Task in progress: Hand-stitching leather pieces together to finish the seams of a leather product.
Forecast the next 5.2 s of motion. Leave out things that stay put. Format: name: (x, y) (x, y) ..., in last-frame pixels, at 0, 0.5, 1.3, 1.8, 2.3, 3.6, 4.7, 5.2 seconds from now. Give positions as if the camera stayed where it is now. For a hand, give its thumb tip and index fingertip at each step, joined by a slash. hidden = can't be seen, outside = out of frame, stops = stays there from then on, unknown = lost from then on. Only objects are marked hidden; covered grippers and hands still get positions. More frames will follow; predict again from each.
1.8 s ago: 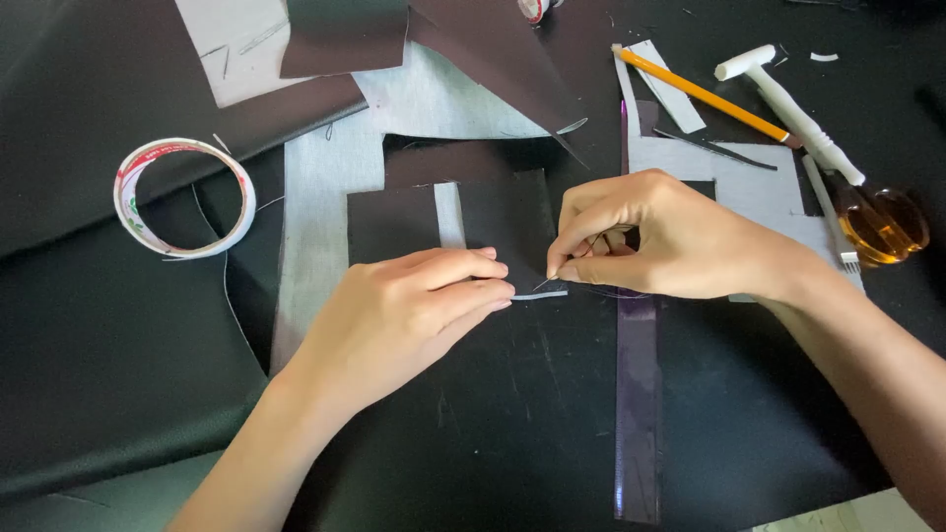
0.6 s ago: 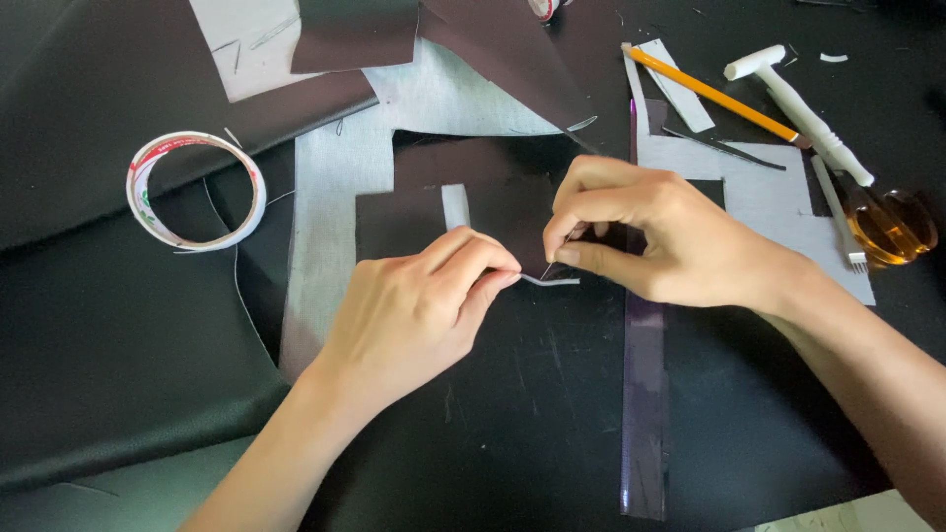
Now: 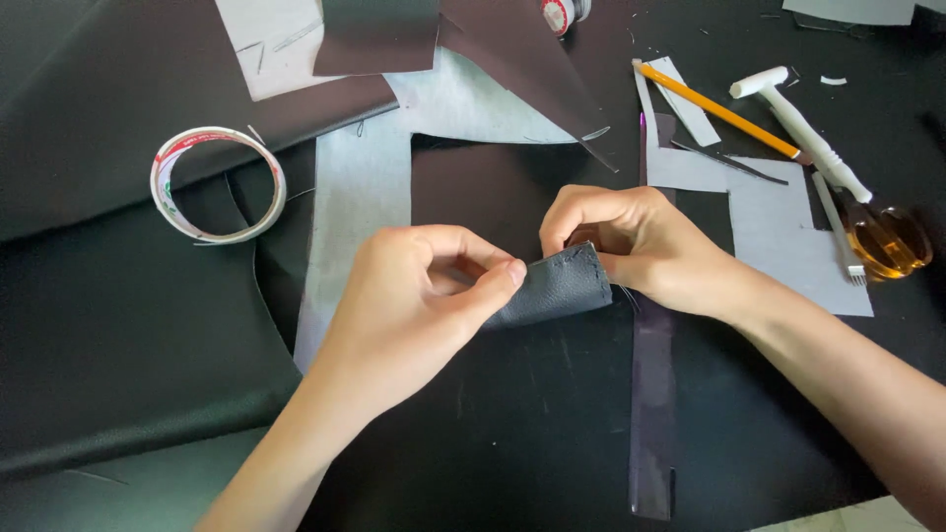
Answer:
black stitched leather piece: (517, 293) (511, 300) (467, 379) (483, 383) (483, 392) (487, 399) stops
left hand: (521, 269)/(524, 293) (516, 287)/(521, 296) (496, 296)/(500, 315) (511, 309)/(513, 318) (513, 315)/(517, 325) (514, 318)/(518, 324) (517, 321)/(514, 327) (517, 324)/(511, 330)
right hand: (559, 267)/(557, 273) (543, 270)/(547, 277) (534, 320)/(530, 305) (537, 316)/(533, 305) (533, 319)/(518, 303) (546, 304)/(535, 308) (543, 302)/(529, 306) (542, 303)/(526, 304)

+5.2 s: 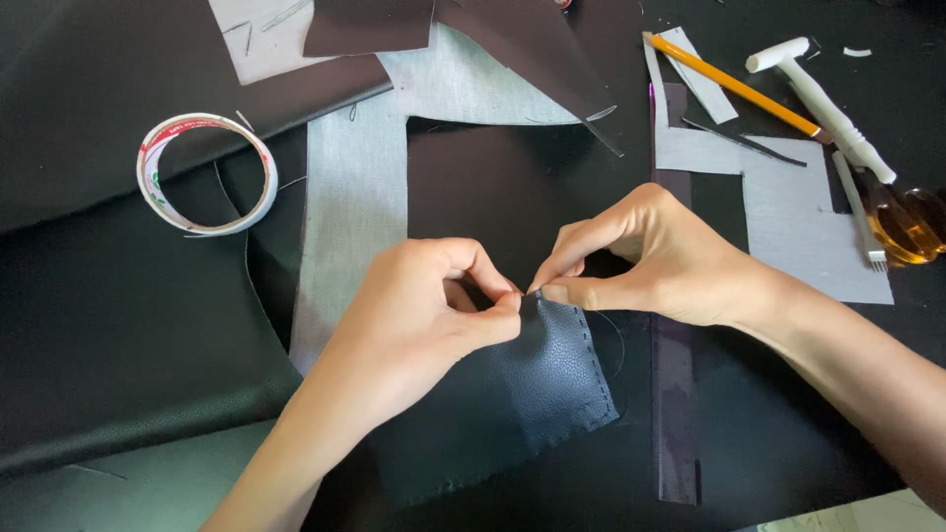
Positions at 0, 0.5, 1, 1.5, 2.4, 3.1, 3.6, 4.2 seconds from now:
black stitched leather piece: (491, 396) (491, 389) (492, 388) (487, 392) (488, 388) (483, 381) (483, 377) (474, 385)
left hand: (518, 317)/(512, 322) (528, 305)/(530, 313) (530, 310)/(530, 318) (531, 308)/(533, 313) (528, 302)/(535, 302) (528, 297)/(530, 296) (533, 296)/(536, 291) (420, 183)/(492, 252)
right hand: (544, 295)/(527, 295) (545, 288)/(526, 287) (565, 271)/(532, 286) (551, 300)/(530, 293) (560, 279)/(534, 286) (569, 266)/(528, 279) (558, 297)/(524, 287) (557, 301)/(526, 295)

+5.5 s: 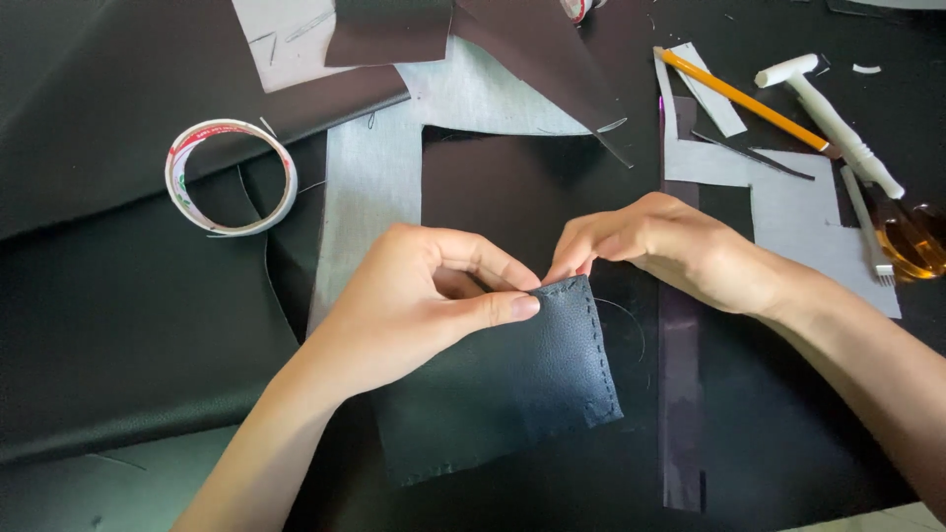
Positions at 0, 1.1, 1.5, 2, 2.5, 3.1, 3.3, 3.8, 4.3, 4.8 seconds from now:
black stitched leather piece: (495, 381) (492, 361) (493, 305) (498, 308) (499, 308) (499, 308) (497, 308) (498, 302) (604, 336) (595, 346)
sewing needle with dark thread: hidden (607, 221) (631, 291) (611, 331) (609, 335) (618, 340) (613, 342) (609, 343) (594, 326) (582, 327)
left hand: (536, 309)/(536, 295) (540, 288)/(539, 288) (578, 347)/(583, 361) (598, 340)/(580, 346) (590, 338)/(580, 354) (596, 342)/(578, 344) (595, 345)/(581, 356) (579, 336)/(582, 349) (578, 301)/(575, 316) (573, 305)/(569, 322)
right hand: (607, 246)/(554, 300) (621, 220)/(622, 212) (638, 257)/(634, 278) (643, 275)/(613, 320) (639, 276)/(610, 325) (647, 282)/(619, 333) (641, 283)/(612, 334) (636, 283)/(615, 335) (631, 258)/(604, 306) (622, 268)/(596, 311)

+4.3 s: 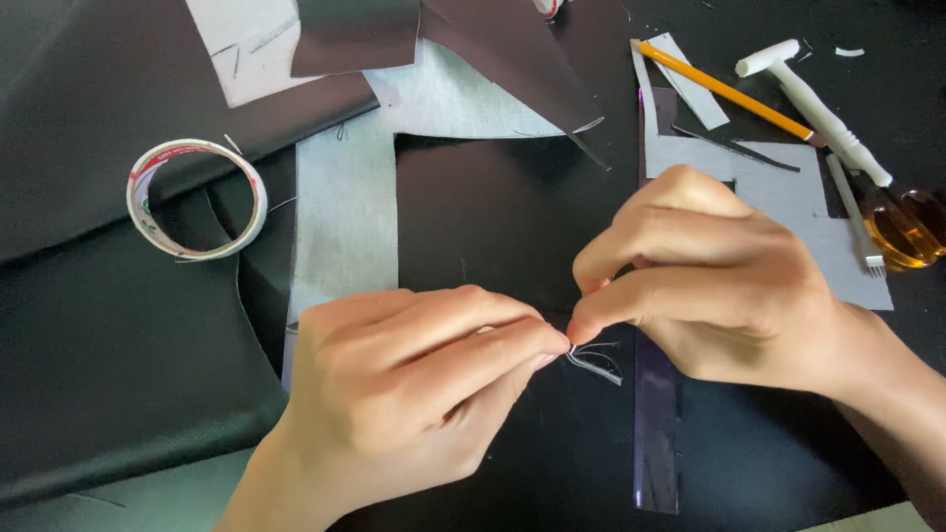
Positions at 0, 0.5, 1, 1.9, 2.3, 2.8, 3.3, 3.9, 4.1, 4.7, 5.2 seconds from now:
black stitched leather piece: (579, 364) (571, 373) (522, 442) (488, 413) (486, 409) (484, 406) (481, 402) (483, 413) (485, 415) (501, 417) (504, 417)
sewing needle with dark thread: (572, 349) (560, 351) hidden hidden hidden hidden hidden hidden (520, 315) (671, 178) hidden
left hand: (551, 326)/(550, 342) (546, 330)/(543, 349) (535, 376)/(541, 376) (514, 323)/(511, 321) (513, 321)/(512, 324) (512, 315)/(497, 333) (508, 314)/(497, 335) (514, 321)/(513, 326) (514, 319)/(514, 325) (513, 323)/(515, 337) (518, 323)/(517, 335)
right hand: (607, 276)/(581, 326) (598, 288)/(574, 332) (553, 344)/(559, 354) (521, 317)/(512, 306) (523, 316)/(512, 300) (523, 314)/(513, 294) (544, 302)/(510, 290) (558, 301)/(528, 286) (539, 335)/(520, 306) (727, 147)/(731, 160) (938, 8)/(879, 58)

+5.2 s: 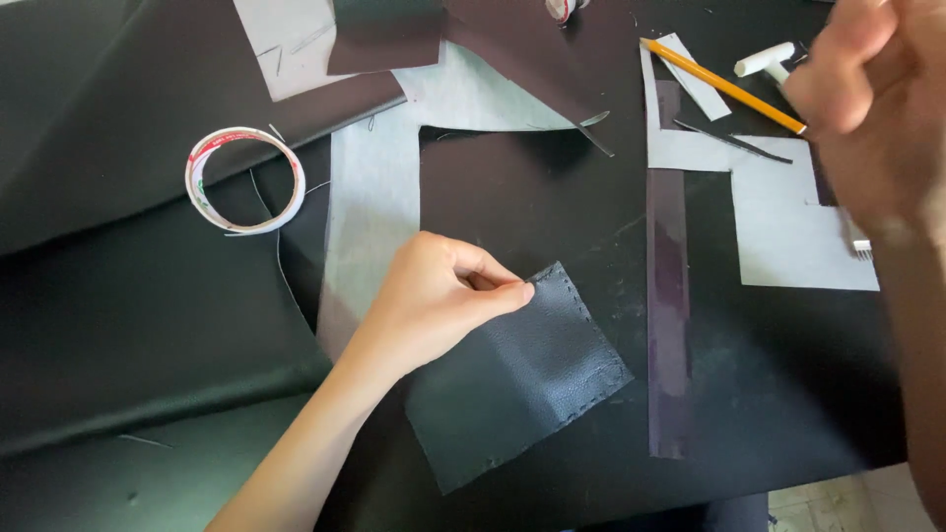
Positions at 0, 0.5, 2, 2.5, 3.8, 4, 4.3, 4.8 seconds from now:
black stitched leather piece: (514, 377) (499, 350) (495, 337) (520, 306) (554, 228) (559, 221) (510, 290) (520, 322)
sewing needle with dark thread: hidden hidden (542, 242) (551, 225) (564, 236) (559, 223) (553, 215) (549, 234)
left hand: (528, 293)/(527, 305) (498, 274)/(510, 257) (501, 272)/(510, 253) (516, 251)/(521, 254) (547, 250)/(533, 268) (534, 240)/(541, 240) (507, 232)/(519, 214) (510, 252)/(533, 240)
right hand: (898, 12)/(850, 56) (586, 178)/(580, 182) (555, 245)/(544, 244) (577, 228)/(564, 230) (575, 239)/(570, 239) (573, 232)/(571, 230) (561, 233)/(576, 217) (561, 239)/(566, 233)

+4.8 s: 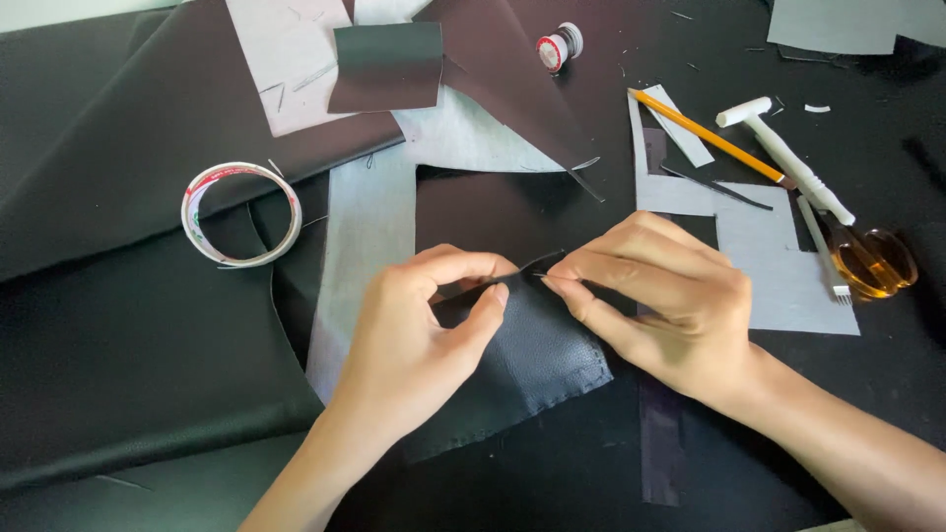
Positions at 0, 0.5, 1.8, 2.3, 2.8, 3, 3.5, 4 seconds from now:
black stitched leather piece: (510, 362) (513, 369) (521, 380) (539, 405) (535, 399) (535, 390) (541, 378) (472, 258)
sewing needle with dark thread: (540, 276) (538, 282) (573, 333) (687, 212) (779, 114) (780, 112) (782, 112) hidden
left hand: (501, 292)/(524, 280) (511, 298)/(532, 283) (553, 313)/(546, 307) (564, 337)/(572, 338) (551, 328)/(558, 327) (549, 319)/(554, 315) (540, 310)/(535, 314) (468, 308)/(506, 310)
right hand: (551, 282)/(556, 276) (558, 279)/(545, 278) (564, 310)/(553, 321) (735, 125)/(739, 134) (827, 63)/(819, 92) (834, 57)/(816, 84) (823, 56)/(819, 82) (755, 71)/(753, 94)

